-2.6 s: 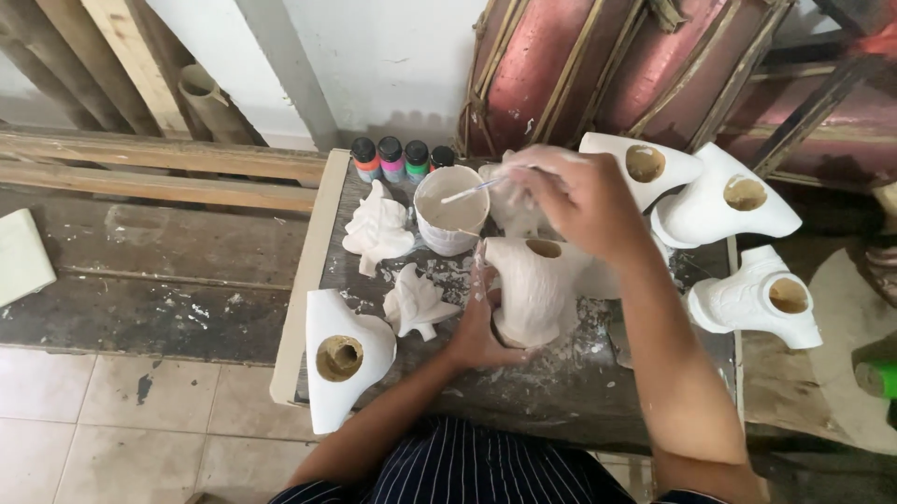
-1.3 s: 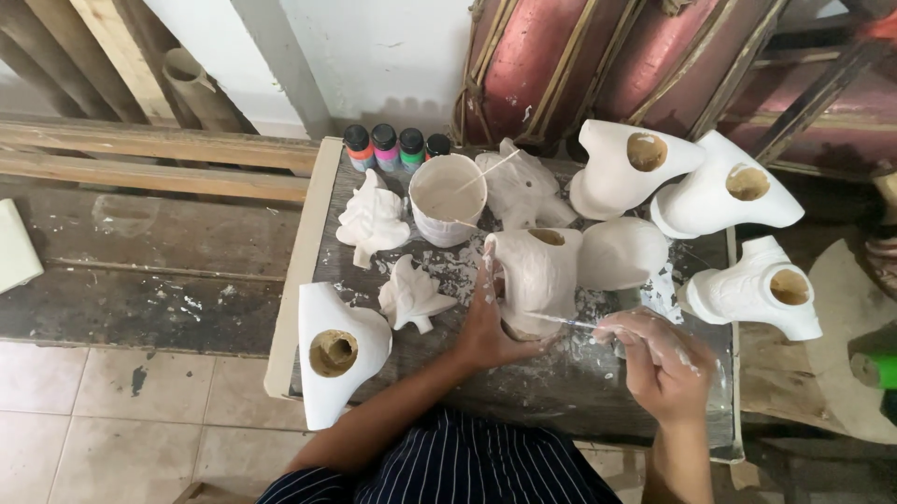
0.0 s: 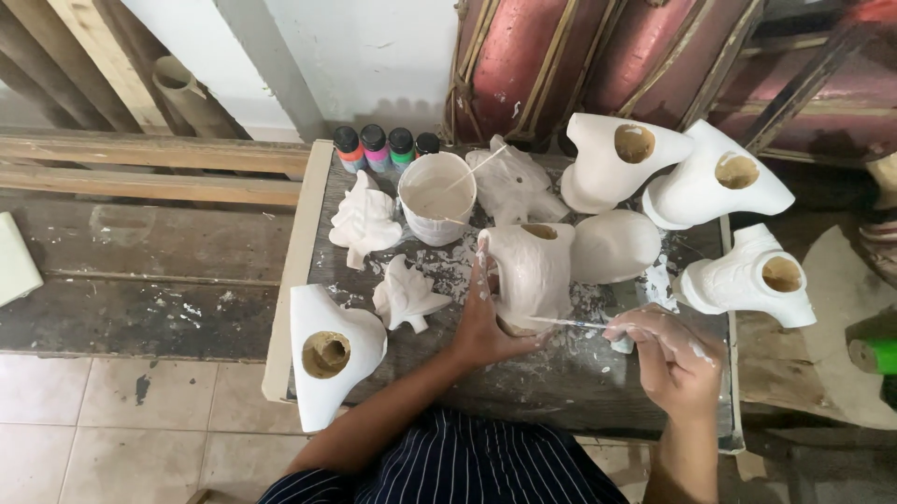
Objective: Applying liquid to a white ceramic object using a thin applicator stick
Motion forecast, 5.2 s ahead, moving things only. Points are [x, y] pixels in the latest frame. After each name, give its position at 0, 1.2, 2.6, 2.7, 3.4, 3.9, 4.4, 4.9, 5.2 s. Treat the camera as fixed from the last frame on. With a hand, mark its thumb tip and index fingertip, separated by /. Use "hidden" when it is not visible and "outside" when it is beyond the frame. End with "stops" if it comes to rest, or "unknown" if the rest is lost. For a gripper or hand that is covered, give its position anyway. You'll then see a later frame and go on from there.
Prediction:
thin applicator stick: [577, 323] [568, 303] [580, 286] [570, 261] [566, 265] [577, 260] [565, 284] [575, 277] [561, 273]
right hand: [639, 320]/[617, 323] [616, 301]/[598, 306] [626, 286]/[611, 293] [632, 276]/[610, 278] [626, 273]/[604, 277] [645, 270]/[621, 271] [618, 275]/[599, 281] [613, 276]/[590, 278] [612, 280]/[587, 278]

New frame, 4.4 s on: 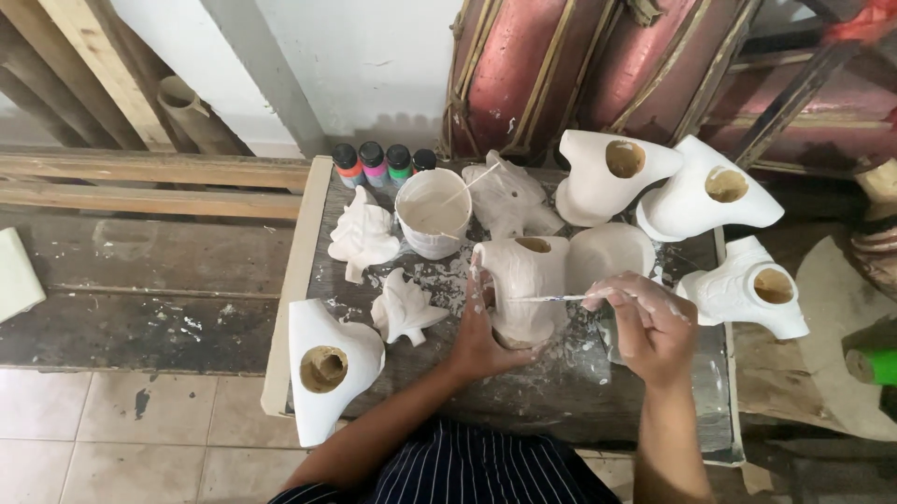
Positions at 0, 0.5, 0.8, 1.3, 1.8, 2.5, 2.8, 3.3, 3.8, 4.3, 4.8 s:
thin applicator stick: [556, 298] [565, 292] [552, 288] [550, 296] [554, 305] [573, 291] [581, 288] [567, 264] [568, 273] [561, 300] [558, 311]
right hand: [607, 290]/[590, 296] [602, 291]/[580, 292] [601, 295]/[577, 292] [587, 299]/[571, 300] [583, 301]/[570, 304] [640, 278]/[616, 286] [651, 273]/[625, 285] [647, 263]/[623, 274] [628, 267]/[606, 277] [600, 290]/[584, 296] [580, 306]/[568, 311]

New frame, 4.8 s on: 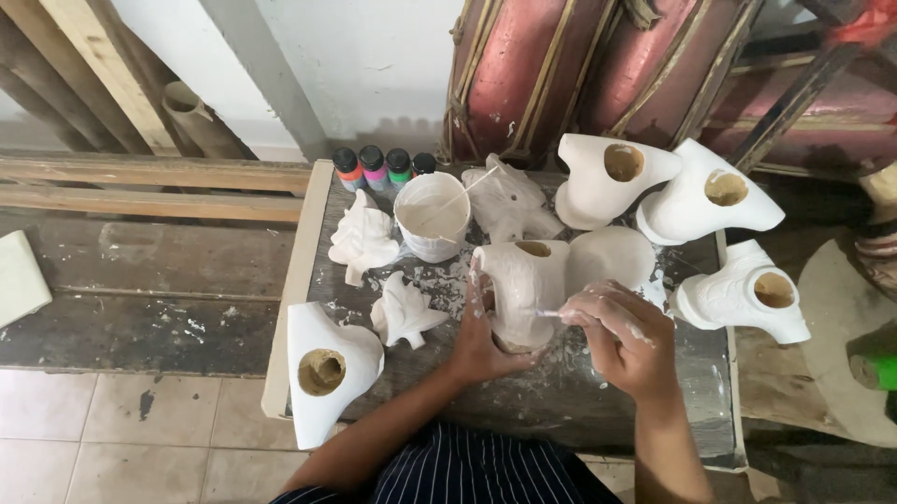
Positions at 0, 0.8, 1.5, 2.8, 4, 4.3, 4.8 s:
thin applicator stick: [552, 314] [559, 317] [565, 321] [534, 309] [668, 308] [654, 296] [549, 205]
left hand: [545, 346]/[470, 245] [546, 348]/[469, 244] [544, 355]/[477, 263] [544, 355]/[475, 262] [514, 365]/[494, 276] [501, 359]/[483, 283] [505, 366]/[455, 261]
right hand: [574, 309]/[563, 313] [594, 320]/[577, 321] [604, 335]/[586, 326] [566, 328]/[547, 322] [789, 347]/[746, 349] [771, 323]/[731, 322] [619, 193]/[597, 199]

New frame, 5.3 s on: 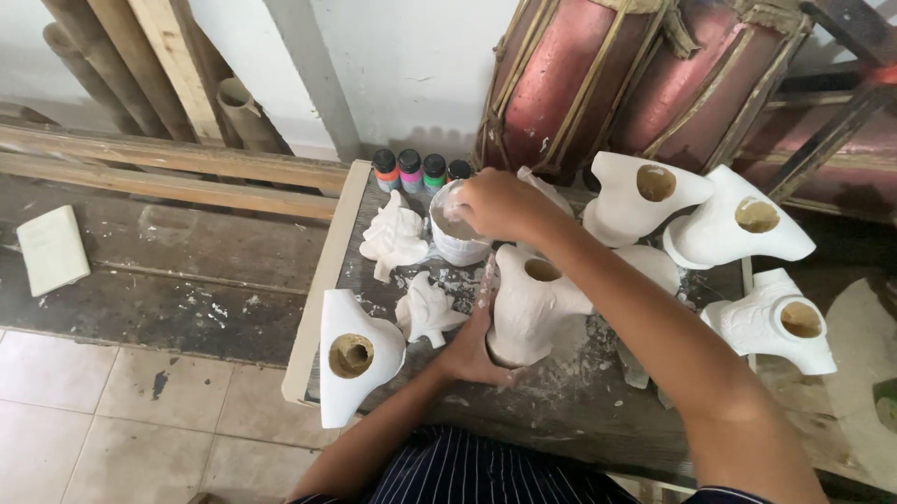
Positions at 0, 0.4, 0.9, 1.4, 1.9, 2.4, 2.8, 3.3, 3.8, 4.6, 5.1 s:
thin applicator stick: [451, 210] [505, 187] [615, 330] [614, 331] [586, 359] [595, 328] [583, 361] [584, 361] [581, 348] [583, 335] [584, 359]
left hand: [531, 379]/[484, 260] [531, 371]/[482, 252] [523, 374]/[483, 263] [527, 374]/[485, 257] [530, 372]/[493, 258] [527, 373]/[492, 259] [529, 376]/[489, 260] [526, 376]/[482, 264] [534, 375]/[484, 267] [532, 378]/[499, 290] [537, 375]/[478, 273]
right hand: [458, 209]/[461, 213] [550, 180]/[533, 179] [690, 351]/[673, 342] [686, 362]/[665, 355] [655, 363]/[640, 365] [674, 355]/[654, 352] [654, 370]/[634, 368] [654, 372]/[628, 372] [652, 368]/[633, 364] [649, 368]/[636, 357] [644, 373]/[627, 366]

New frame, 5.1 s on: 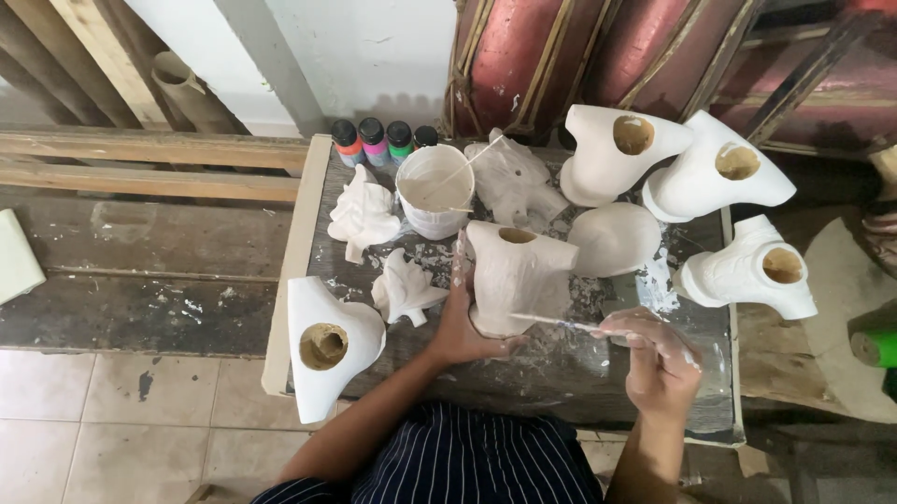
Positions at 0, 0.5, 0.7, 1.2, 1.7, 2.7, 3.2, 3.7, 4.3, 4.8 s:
thin applicator stick: [569, 325] [572, 322] [589, 291] [584, 291] [576, 311] [558, 332] [556, 332] [553, 337] [563, 330] [562, 331]
left hand: [523, 345]/[455, 244] [523, 343]/[474, 255] [522, 342]/[456, 246] [520, 338]/[457, 248] [521, 340]/[458, 250] [527, 335]/[477, 261] [527, 330]/[451, 247] [530, 334]/[475, 264] [535, 334]/[465, 258] [534, 331]/[455, 255]
right hand: [631, 334]/[614, 327] [639, 328]/[621, 323] [669, 322]/[645, 318] [668, 296]/[642, 299] [649, 329]/[623, 328] [613, 348]/[594, 341] [614, 349]/[587, 342] [609, 356]/[590, 343] [619, 341]/[602, 332] [620, 340]/[598, 335]

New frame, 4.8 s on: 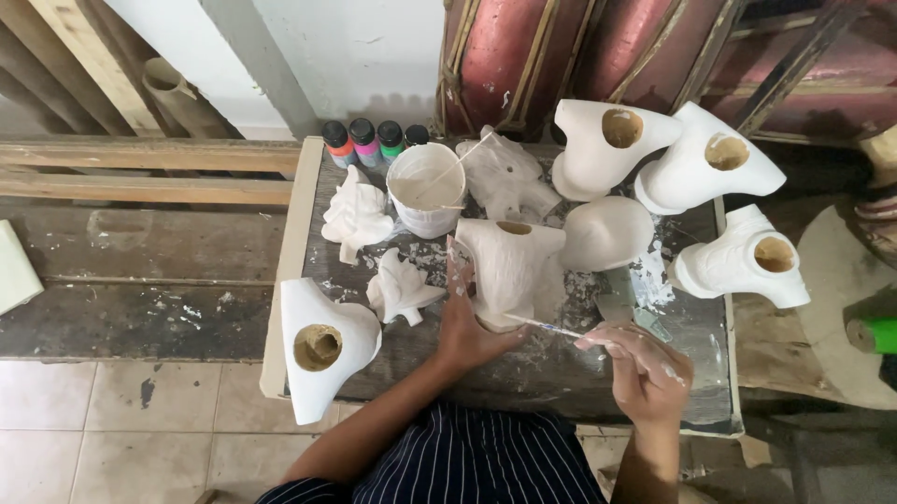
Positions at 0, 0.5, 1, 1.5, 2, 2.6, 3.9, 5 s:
white ceramic torso figure: [509, 273] [510, 275] [514, 276] [515, 277] [515, 277] [498, 274] [486, 277] [483, 279]
thin applicator stick: [556, 329] [554, 326] [591, 230] [445, 179] [425, 167] [596, 295] [564, 288] [563, 290]
left hand: [530, 330]/[450, 256] [535, 330]/[469, 263] [531, 335]/[451, 247] [534, 346]/[466, 243] [521, 354]/[458, 256] [508, 331]/[479, 269] [489, 334]/[454, 264] [482, 333]/[422, 245]
right hand: [615, 337]/[593, 332] [606, 343]/[592, 333] [676, 252]/[651, 244] [448, 169]/[444, 167] [441, 147]/[434, 144] [676, 311]/[664, 301] [636, 302]/[613, 303] [636, 301]/[616, 302]

